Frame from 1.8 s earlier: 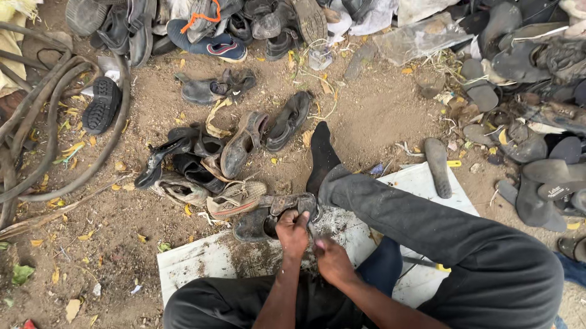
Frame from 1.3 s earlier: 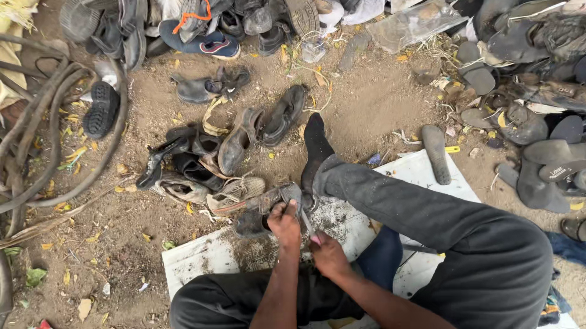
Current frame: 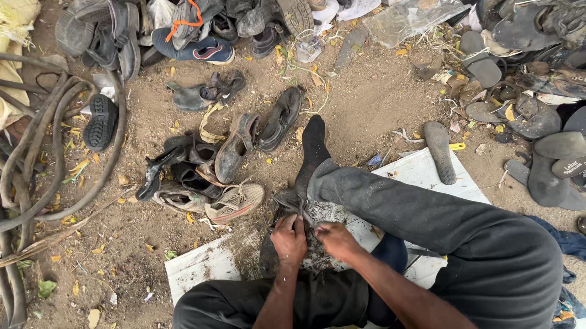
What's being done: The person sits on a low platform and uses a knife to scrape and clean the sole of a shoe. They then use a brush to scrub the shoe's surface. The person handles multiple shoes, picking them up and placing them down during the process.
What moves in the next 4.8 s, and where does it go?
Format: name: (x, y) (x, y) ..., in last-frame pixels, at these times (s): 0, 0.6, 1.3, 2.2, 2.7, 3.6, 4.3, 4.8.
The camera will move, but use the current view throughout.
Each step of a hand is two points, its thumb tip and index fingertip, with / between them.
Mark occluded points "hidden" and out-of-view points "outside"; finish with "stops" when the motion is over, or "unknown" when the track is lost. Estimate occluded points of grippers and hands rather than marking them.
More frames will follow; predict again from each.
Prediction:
pink-handled knife: (309, 222) (306, 238) (299, 236) (309, 261) (315, 250) (315, 246) (303, 223) (305, 223)
left hand: (297, 219)/(296, 215) (292, 218)/(289, 215) (282, 220)/(284, 218) (287, 223)/(288, 219) (304, 242)/(297, 243) stops
right hand: (316, 232)/(316, 235) (310, 244)/(310, 243) (311, 253)/(308, 252) (315, 266)/(313, 259) (319, 253)/(318, 249) (319, 248)/(323, 248) (312, 229)/(313, 227) (314, 228)/(315, 225)

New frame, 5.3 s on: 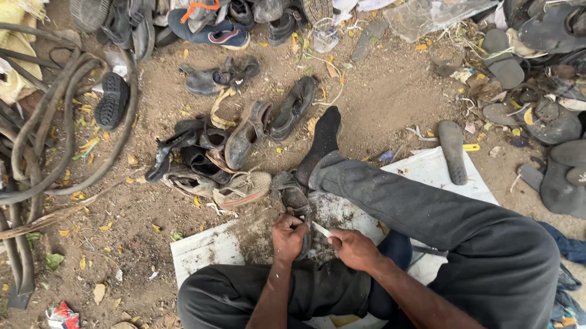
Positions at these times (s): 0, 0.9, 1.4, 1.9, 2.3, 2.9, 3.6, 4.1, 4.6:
pink-handled knife: (323, 231) (328, 255) (330, 274) (329, 275) (334, 267) (318, 248) (290, 225) hidden hidden
dark gray strapped shoe upper: (292, 206) (298, 208) (298, 214) (295, 214) (299, 220) (292, 221) (277, 226) (278, 239) (276, 250)
dark shoe sole: (298, 209) (299, 219) (299, 224) (302, 228) (307, 230) (310, 230) (295, 221) (296, 225) (299, 225)
left hand: (307, 224)/(302, 227) (313, 223)/(309, 228) (314, 222)/(309, 226) (305, 225)/(300, 225) (306, 229)/(302, 222) (294, 225)/(298, 219) (295, 236)/(269, 234) (295, 251)/(273, 247) (291, 266)/(269, 261)
right hand: (329, 237)/(333, 239) (330, 264)/(334, 269) (328, 280)/(331, 285) (324, 297)/(325, 304) (330, 271)/(330, 270) (324, 267)/(325, 266) (309, 241)/(297, 221) (319, 250)/(306, 237) (324, 259)/(318, 254)

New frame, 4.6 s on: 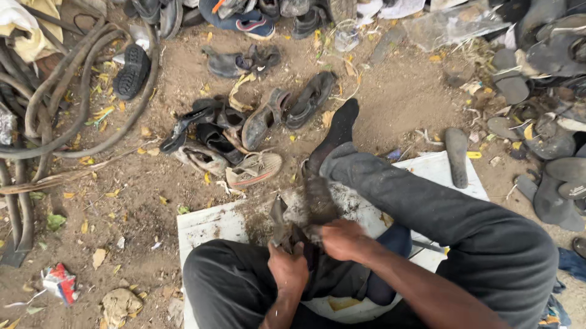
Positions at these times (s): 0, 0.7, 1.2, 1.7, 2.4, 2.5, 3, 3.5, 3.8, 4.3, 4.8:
pink-handled knife: hidden (362, 231) (363, 232) (342, 221) (360, 231) (361, 230) (333, 207) (327, 212) (329, 211) (332, 210) (335, 198)
dark gray strapped shoe upper: (285, 228) (292, 191) (292, 189) (289, 190) (288, 191) (288, 189) (286, 187) (223, 186) (484, 53) hidden hidden
dark shoe sole: (320, 199) (331, 186) (331, 186) (331, 186) (331, 186) (331, 186) (331, 186) (331, 186) (331, 186) (310, 192) (96, 208)
left hand: (299, 244)/(277, 239) (320, 217)/(307, 200) (334, 233)/(314, 200) (338, 237)/(311, 196) (340, 237)/(309, 196) (342, 236)/(310, 195) (309, 205)/(302, 197) (228, 193)/(225, 198) (476, 116)/(471, 65) (301, 193)/(294, 198) (128, 229)/(123, 226)
right hand: (330, 242)/(323, 237) (374, 243)/(366, 228) (378, 248)/(368, 230) (359, 233)/(352, 215) (375, 242)/(366, 224) (375, 243)/(365, 227) (348, 226)/(339, 209) (350, 237)/(338, 214) (343, 235)/(337, 223) (341, 221)/(333, 210) (351, 217)/(343, 194)

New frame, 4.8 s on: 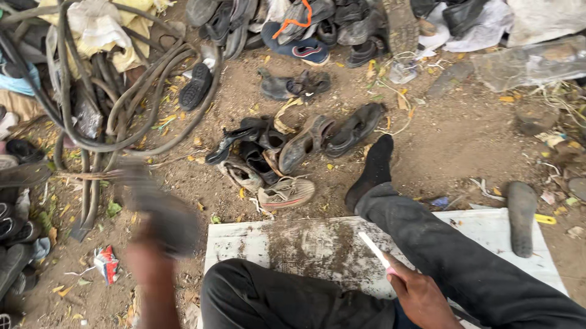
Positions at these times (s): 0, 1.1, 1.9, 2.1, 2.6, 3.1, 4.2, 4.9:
pink-handled knife: (375, 251) (378, 245) (357, 274) (366, 289) (351, 266) (339, 247) (337, 252) (335, 251)
dirty beige knit sneaker: (241, 175) (314, 241) (332, 223) (331, 226) (323, 220) (321, 220) (329, 221) (334, 222)
left hand: (181, 234)/(177, 230) (300, 261)/(295, 253) (325, 235)/(321, 232) (323, 237)/(320, 235) (316, 234)/(316, 232) (317, 239)/(322, 235) (327, 237)/(323, 231) (329, 238)/(324, 232)
right hand: (390, 278)/(386, 249) (383, 269)/(384, 242) (375, 302)/(372, 281) (369, 302)/(370, 293) (346, 258)/(346, 245) (354, 272)/(351, 246) (340, 255)/(339, 251) (336, 264)/(336, 267)

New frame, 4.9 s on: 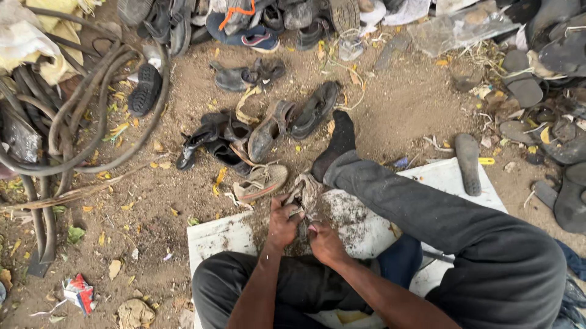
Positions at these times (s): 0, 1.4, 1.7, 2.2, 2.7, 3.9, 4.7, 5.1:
pink-handled knife: (309, 226) (335, 230) (338, 239) (341, 234) (344, 238) (334, 212) (328, 214) (326, 215)
dirty beige knit sneaker: (304, 197) (321, 197) (324, 199) (334, 194) (338, 204) (320, 202) (319, 198) (313, 201)
left hand: (302, 215)/(297, 211) (340, 218)/(330, 223) (340, 215)/(335, 219) (343, 208)/(339, 207) (345, 220)/(350, 208) (326, 197)/(322, 198) (321, 192)/(323, 195) (315, 192)/(316, 194)
right hand: (313, 237)/(313, 240) (337, 240)/(335, 244) (339, 248)/(338, 247) (341, 244)/(339, 240) (341, 236)/(338, 236) (335, 218)/(336, 220) (329, 228)/(329, 232) (328, 224)/(327, 217)

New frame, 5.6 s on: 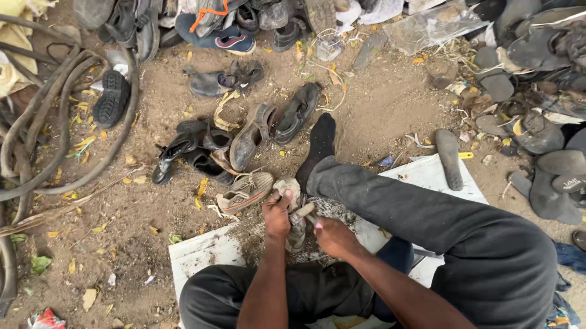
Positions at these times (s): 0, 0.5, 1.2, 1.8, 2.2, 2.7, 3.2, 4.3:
pink-handled knife: (313, 221) (312, 220) (326, 259) (340, 232) (311, 214) (314, 220) (320, 233) (321, 268)
left hand: (289, 192)/(287, 194) (281, 198)/(282, 200) (298, 203)/(283, 199) (306, 206)/(290, 200) (304, 211)/(285, 202) (302, 214)/(286, 201) (299, 215)/(284, 204) (295, 217)/(289, 208)
right hand: (317, 228)/(317, 227) (315, 240)/(316, 240) (328, 272)/(331, 267) (345, 246)/(340, 234) (320, 232)/(314, 214) (333, 251)/(321, 222) (333, 259)/(322, 230) (322, 281)/(319, 260)

